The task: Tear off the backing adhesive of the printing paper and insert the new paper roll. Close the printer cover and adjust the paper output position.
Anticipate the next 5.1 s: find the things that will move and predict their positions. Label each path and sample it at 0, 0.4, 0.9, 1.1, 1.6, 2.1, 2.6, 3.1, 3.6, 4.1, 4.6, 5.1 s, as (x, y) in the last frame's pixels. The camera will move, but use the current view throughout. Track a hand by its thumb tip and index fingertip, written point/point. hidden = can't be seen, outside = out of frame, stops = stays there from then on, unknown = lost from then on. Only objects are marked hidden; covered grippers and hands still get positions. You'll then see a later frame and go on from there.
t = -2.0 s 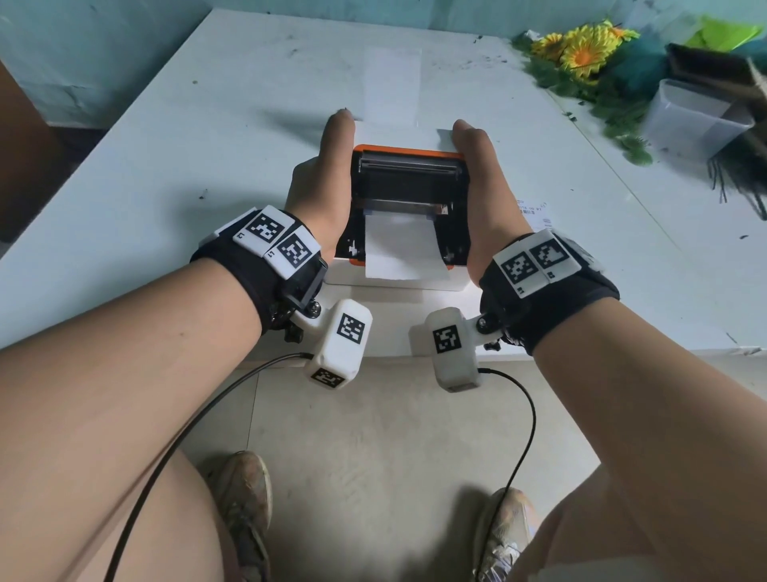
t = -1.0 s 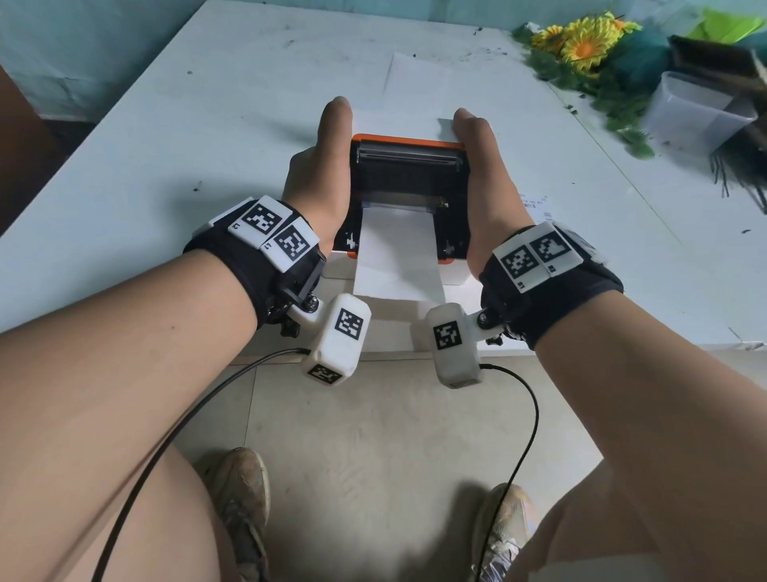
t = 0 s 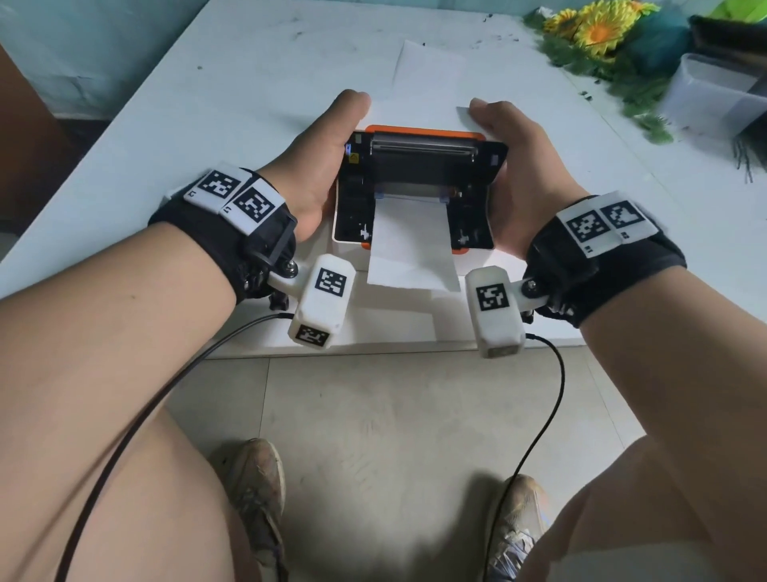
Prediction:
white and orange label printer: (416, 186) (416, 197) (417, 204) (416, 206) (416, 205) (419, 188) (417, 185) (417, 186) (418, 188) (418, 188) (417, 193) (413, 213)
white printing paper strip: (412, 240) (409, 245) (409, 244) (406, 244) (410, 243) (415, 237) (410, 228) (412, 227) (410, 221) (428, 277) stops
left hand: (365, 102)/(392, 134) (366, 119)/(385, 139) (364, 154)/(369, 155) (362, 158)/(371, 149) (376, 160)/(379, 158) (383, 117)/(389, 140) (380, 116)/(390, 151) (380, 114)/(388, 146) (379, 114)/(390, 145) (379, 125)/(391, 156) (378, 136)/(393, 149) (385, 179)/(378, 156)
right hand: (465, 111)/(450, 148) (471, 126)/(458, 140) (481, 158)/(476, 164) (485, 162)/(481, 155) (479, 151)/(453, 159) (486, 148)/(512, 162) (382, 336)/(382, 218) (407, 274)/(383, 226) (418, 258)/(383, 222) (402, 211)/(392, 179) (517, 129)/(495, 159) (520, 119)/(476, 188)

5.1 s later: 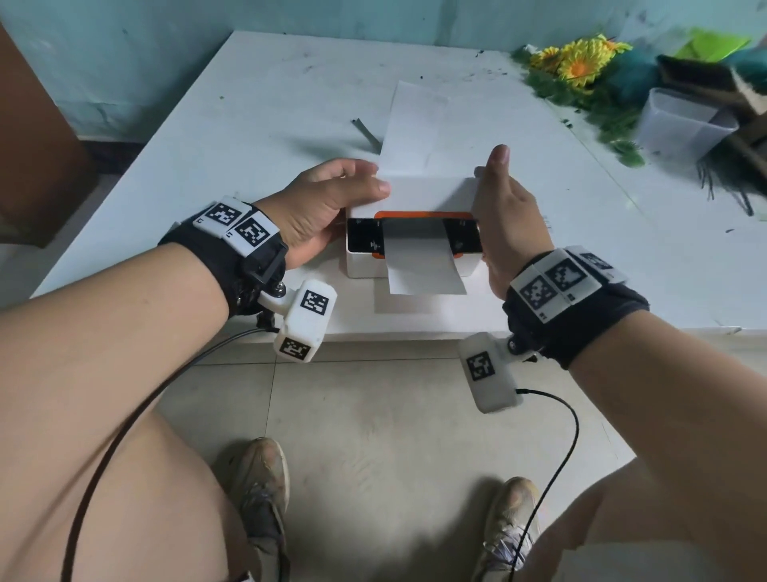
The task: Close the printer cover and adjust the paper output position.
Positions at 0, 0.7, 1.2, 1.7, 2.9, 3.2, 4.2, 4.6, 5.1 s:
white and orange label printer: (413, 222) (423, 228) (423, 229) (422, 229) (416, 224) (418, 218) (428, 141) (422, 164) (425, 190)
white printing paper strip: (422, 254) (422, 254) (422, 254) (422, 254) (422, 254) (422, 254) (419, 178) (413, 172) (419, 203)
left hand: (391, 193)/(383, 175) (399, 164)/(365, 177) (396, 174)/(377, 199) (392, 174)/(374, 200) (407, 196)/(411, 204) (418, 233)/(414, 208) (400, 150)/(382, 123) (384, 141)/(367, 137) (384, 165)/(361, 179)
right hand: (501, 145)/(467, 201) (482, 197)/(473, 226) (472, 181)/(482, 222) (473, 177)/(482, 220) (458, 185)/(463, 221) (413, 206)/(446, 210) (457, 162)/(468, 137) (450, 160)/(482, 174) (454, 174)/(485, 185)

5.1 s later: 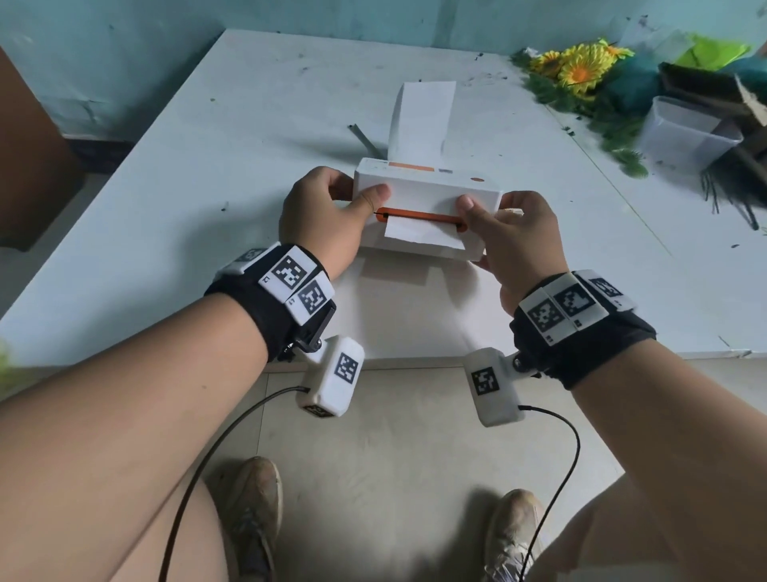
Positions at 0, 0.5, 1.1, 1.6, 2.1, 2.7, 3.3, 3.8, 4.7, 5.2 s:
white printing paper strip: (423, 232) (420, 238) (423, 234) (420, 257) (423, 248) (422, 248) (423, 258) (425, 266) (426, 268) (416, 264)
left hand: (383, 181)/(358, 194) (378, 185)/(349, 189) (396, 173)/(359, 187) (392, 240)/(350, 193) (404, 207)/(350, 190) (416, 226)/(361, 189) (404, 169)/(373, 207) (389, 175)/(371, 217) (401, 206)/(389, 191) (395, 202)/(383, 187)
right hand: (457, 191)/(488, 202) (452, 201)/(482, 211) (461, 188)/(489, 210) (462, 185)/(486, 204) (474, 144)/(470, 199) (473, 143)/(462, 198) (465, 206)/(469, 215) (457, 207)/(459, 212) (458, 204)/(460, 204) (453, 201)/(471, 218)

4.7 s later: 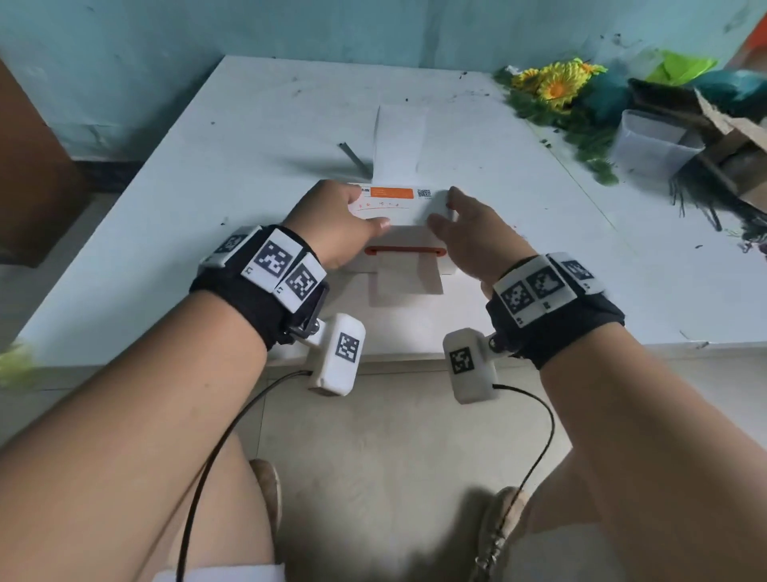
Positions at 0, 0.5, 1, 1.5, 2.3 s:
white and orange label printer: (404, 227) (399, 221) (402, 180) (396, 182) (385, 189)
white printing paper strip: (407, 271) (398, 267) (401, 229) stops
left hand: (381, 216)/(371, 203) (376, 212)/(366, 199) (357, 175)/(362, 147) (354, 176)/(360, 154) (352, 181)/(352, 168)
right hand: (433, 213)/(436, 213) (429, 211)/(445, 225) (433, 177)/(438, 180) (424, 163)/(443, 156) (415, 180)/(400, 182)

